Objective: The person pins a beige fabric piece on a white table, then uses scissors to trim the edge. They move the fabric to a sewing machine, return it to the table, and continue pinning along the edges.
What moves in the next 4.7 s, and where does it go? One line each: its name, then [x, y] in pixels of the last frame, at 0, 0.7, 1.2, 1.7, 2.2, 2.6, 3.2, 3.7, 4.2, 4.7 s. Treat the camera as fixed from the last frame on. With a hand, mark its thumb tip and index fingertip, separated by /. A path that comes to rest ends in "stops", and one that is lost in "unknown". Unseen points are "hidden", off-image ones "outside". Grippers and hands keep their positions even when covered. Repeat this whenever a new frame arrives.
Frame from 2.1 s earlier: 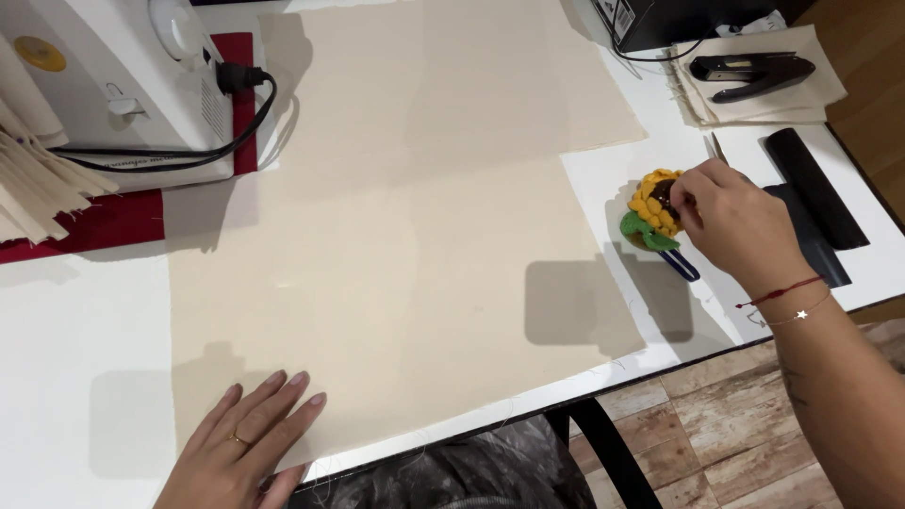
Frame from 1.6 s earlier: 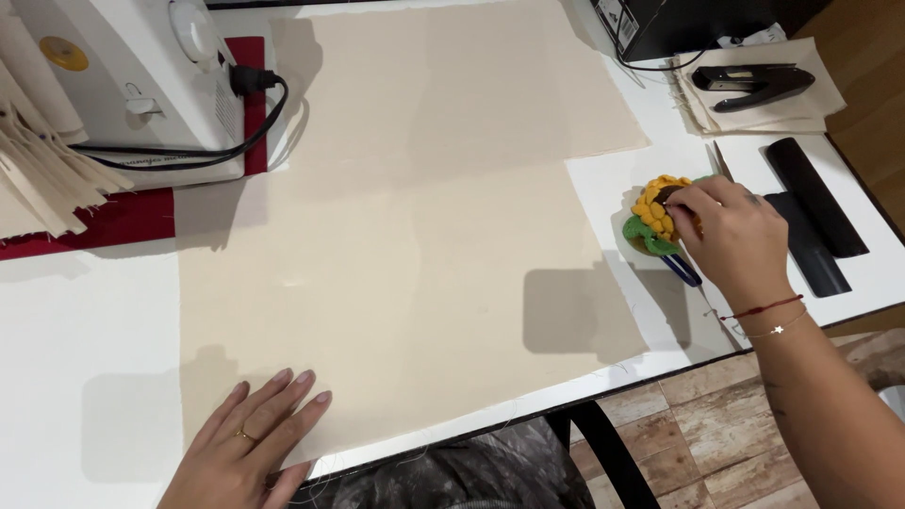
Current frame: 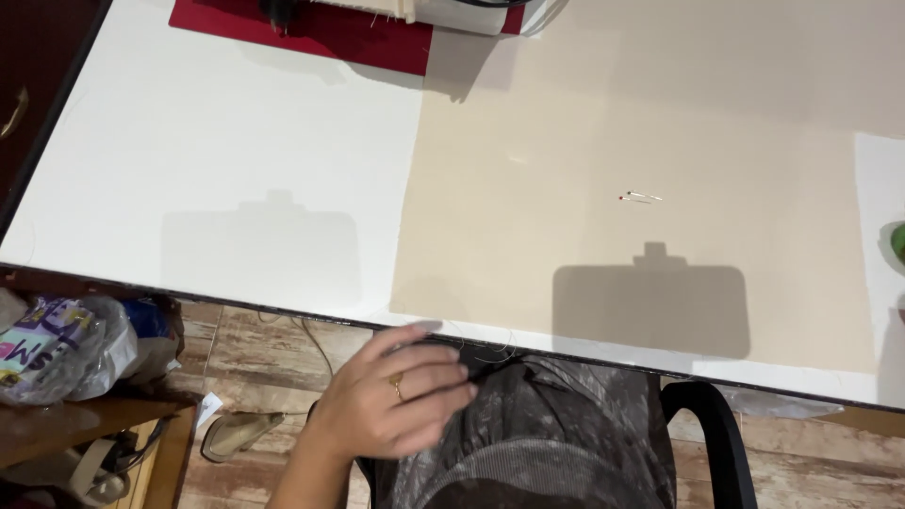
blue thread snips: hidden hidden [632, 333] [532, 335] [533, 320] [475, 326] [443, 315] [441, 309] [423, 326] [502, 270]
left hand: [452, 405]/[472, 393] [481, 378]/[458, 360] [508, 361]/[496, 354] [495, 358]/[493, 364] [493, 405]/[474, 394] [435, 354]/[412, 332] [394, 360]/[374, 350] [382, 348]/[371, 338] [376, 347]/[371, 341] [386, 383]/[375, 380]

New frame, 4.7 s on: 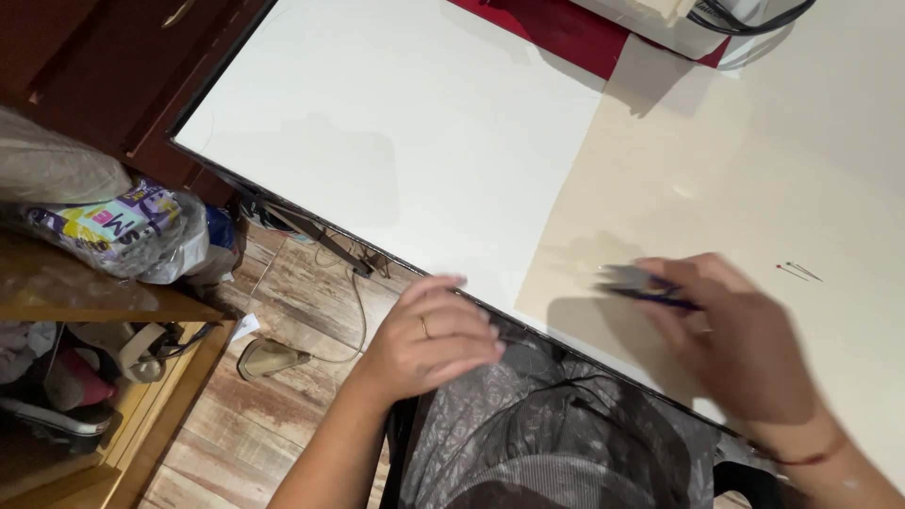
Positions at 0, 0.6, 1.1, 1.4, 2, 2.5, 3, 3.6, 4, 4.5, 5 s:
blue thread snips: [643, 288] [829, 343] [823, 405] [878, 413] outside outside outside outside outside outside outside
left hand: [503, 359]/[499, 354] [600, 361]/[603, 312] [712, 450]/[702, 404] [720, 455]/[710, 406] outside/[820, 475] outside/[825, 475] outside outside outside outside [675, 341]/[724, 304]
right hand: [646, 308]/[644, 270] [783, 361]/[783, 317] [774, 417]/[765, 377] [815, 435]/[830, 390] [863, 480]/[880, 445] outside outside outside outside outside [764, 480]/[769, 454]

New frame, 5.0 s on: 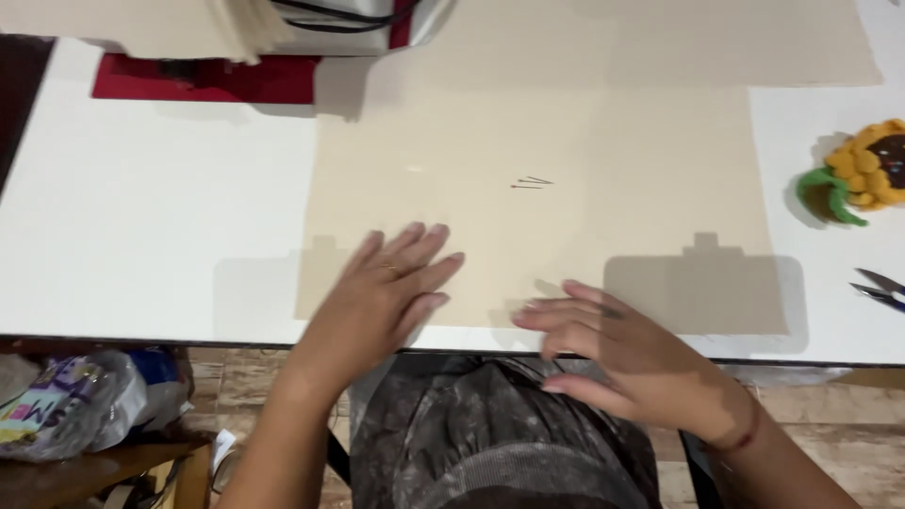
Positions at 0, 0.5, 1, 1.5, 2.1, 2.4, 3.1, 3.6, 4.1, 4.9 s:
left hand: [443, 299]/[465, 249] [438, 293]/[457, 246] [297, 298]/[305, 275] [306, 330]/[314, 306] [308, 305]/[306, 307] [306, 303]/[299, 308] [292, 308]/[289, 287] [321, 344]/[299, 311] [330, 348]/[301, 304] [361, 373]/[321, 306]
right hand: [552, 383]/[550, 358] [549, 334]/[540, 341] [489, 415]/[500, 415] [368, 327]/[355, 312] [353, 312]/[356, 305] [349, 297]/[357, 306] [349, 300]/[354, 305] [343, 303]/[354, 298] [346, 304]/[357, 302] [362, 310]/[373, 307]

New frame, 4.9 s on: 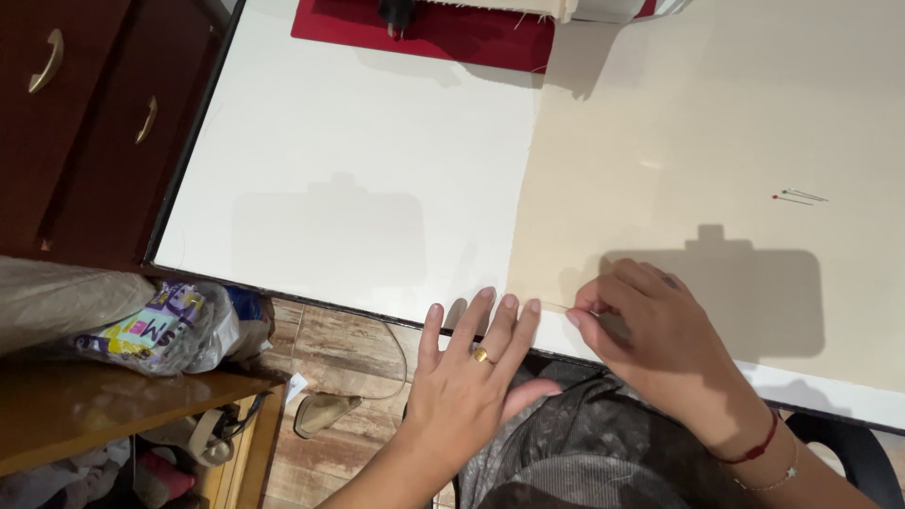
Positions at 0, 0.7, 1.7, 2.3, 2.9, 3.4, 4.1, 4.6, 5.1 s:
beige fabric piece: [775, 213] [770, 216] [759, 215] [756, 217] [747, 217] [738, 217] [729, 220] [719, 223] [712, 221]
left hand: [565, 385]/[534, 306] [595, 403]/[563, 311] [649, 429]/[615, 322] [664, 421]/[647, 329] [697, 429]/[685, 338] [716, 439]/[701, 340] [761, 454]/[758, 355] [798, 469]/[795, 361] [824, 481]/[813, 363]
right hand: [574, 316]/[588, 316] [605, 322]/[621, 324] [656, 331]/[668, 332] [680, 337]/[703, 343] [707, 342]/[740, 351] [727, 349]/[754, 356] [775, 366]/[807, 373] [805, 368]/[841, 383] [848, 372]/[865, 382]

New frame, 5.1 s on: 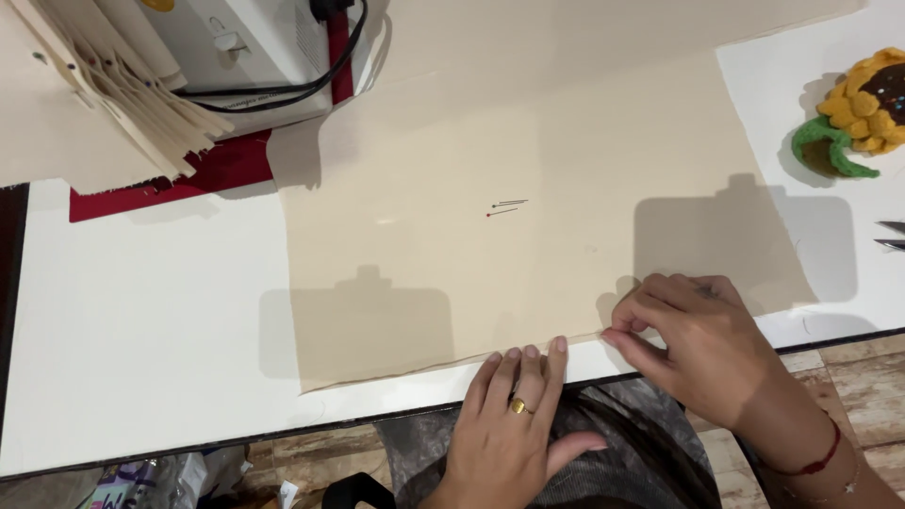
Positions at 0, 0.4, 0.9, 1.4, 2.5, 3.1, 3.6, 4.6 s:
left hand: [611, 442]/[561, 343] [630, 438]/[580, 342] [649, 424]/[614, 336] [673, 407]/[647, 328] [730, 400]/[705, 312] [750, 398]/[730, 304] [773, 396]/[746, 299] [803, 390]/[782, 291]
right hand: [612, 332]/[627, 336] [643, 334]/[648, 335] [652, 333]/[668, 331] [676, 326]/[702, 324] [744, 302]/[756, 304] [762, 307]/[778, 300] [779, 291]/[793, 292] [810, 284]/[811, 262]

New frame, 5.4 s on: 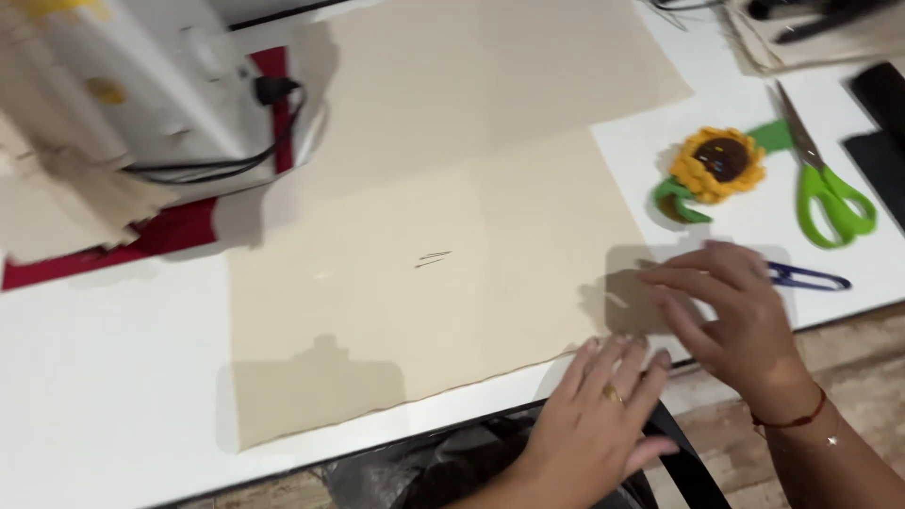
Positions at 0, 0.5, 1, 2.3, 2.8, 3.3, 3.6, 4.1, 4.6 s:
left hand: [679, 449]/[660, 356] [312, 498]/[303, 475] [282, 486]/[260, 460] [265, 425]/[244, 436] [246, 472]/[261, 431] [308, 472]/[265, 426] [329, 480]/[279, 427] [374, 506]/[337, 409] outside/[356, 403]
right hand: [654, 295]/[643, 281] [371, 468]/[342, 457] [317, 454]/[284, 446] [293, 426]/[316, 420] [292, 426]/[318, 420] [324, 415]/[340, 410] [326, 415]/[356, 409] [355, 409]/[381, 403] [377, 399]/[404, 395]

